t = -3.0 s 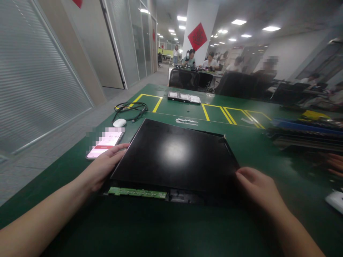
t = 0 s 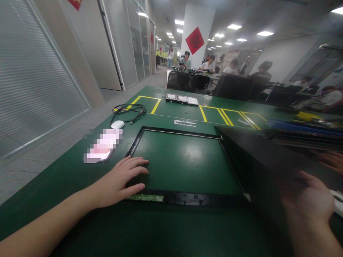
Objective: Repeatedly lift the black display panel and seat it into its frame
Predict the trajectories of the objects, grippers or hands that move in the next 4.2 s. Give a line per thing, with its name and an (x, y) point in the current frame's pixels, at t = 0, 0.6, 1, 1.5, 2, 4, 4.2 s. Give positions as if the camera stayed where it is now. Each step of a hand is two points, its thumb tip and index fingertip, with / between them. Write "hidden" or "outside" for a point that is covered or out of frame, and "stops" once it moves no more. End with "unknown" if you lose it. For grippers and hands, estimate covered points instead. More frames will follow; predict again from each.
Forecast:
black display panel: (265, 182) (264, 166) (262, 163) (261, 162) (260, 164) (173, 161) (163, 151)
left hand: (144, 186)/(150, 176) (144, 199)/(152, 174) (144, 200)/(152, 174) (144, 201)/(152, 174) (144, 198)/(153, 174) (113, 152)/(111, 152) (102, 151)/(110, 136)
right hand: (295, 175)/(303, 172) (267, 174)/(270, 170) (264, 173)/(269, 170) (263, 173)/(269, 170) (261, 173)/(268, 171) unknown

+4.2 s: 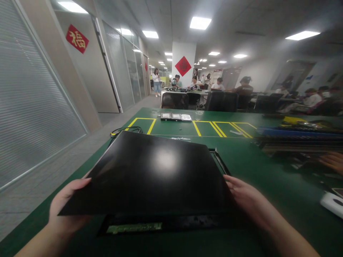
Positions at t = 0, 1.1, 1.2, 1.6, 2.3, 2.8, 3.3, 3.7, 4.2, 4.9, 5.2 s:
black display panel: (158, 173) (171, 177) stops
left hand: (99, 180)/(107, 164) (126, 185)/(128, 175) (126, 185)/(127, 173) (128, 185)/(131, 169) (130, 181)/(131, 167) stops
right hand: (232, 188)/(224, 177) (234, 185)/(236, 184) (235, 185)/(236, 185) (237, 185)/(237, 189) (236, 186)/(237, 189) (234, 187)/(235, 190) stops

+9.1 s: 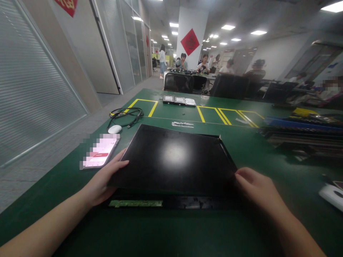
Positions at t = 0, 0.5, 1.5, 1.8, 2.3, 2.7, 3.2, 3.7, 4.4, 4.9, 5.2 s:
left hand: (132, 159)/(133, 147) (132, 159)/(134, 148) (135, 161)/(136, 147) (135, 160)/(135, 147) (135, 161)/(137, 149) (136, 163)/(136, 150) (134, 160)/(136, 148) (133, 162)/(135, 151) (133, 167)/(134, 157) (130, 164)/(133, 158) (126, 163)/(134, 160)

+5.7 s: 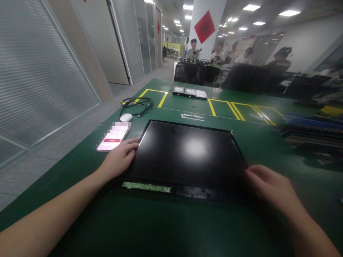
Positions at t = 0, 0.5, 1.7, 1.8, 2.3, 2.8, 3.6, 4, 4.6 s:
left hand: (136, 150)/(143, 147) (138, 149)/(143, 148) (142, 149)/(142, 148) (142, 149)/(142, 148) (141, 152)/(141, 150) (137, 149)/(141, 149) (135, 152)/(142, 150) (141, 154)/(145, 148) (142, 157)/(146, 150)

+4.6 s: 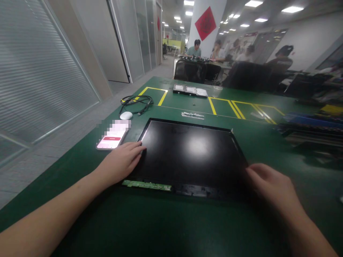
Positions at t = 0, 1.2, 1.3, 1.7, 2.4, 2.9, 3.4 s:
left hand: (142, 156)/(146, 149) (133, 158)/(140, 158) (132, 157)/(139, 160) (133, 156)/(134, 159) (141, 156)/(145, 154) (138, 176)/(146, 155) (137, 174)/(145, 162)
right hand: (247, 169)/(248, 173) (236, 185)/(234, 164) (236, 184)/(234, 164) (238, 181)/(236, 163) (236, 187)/(234, 164) (237, 174)/(235, 164) (244, 175)/(240, 165)

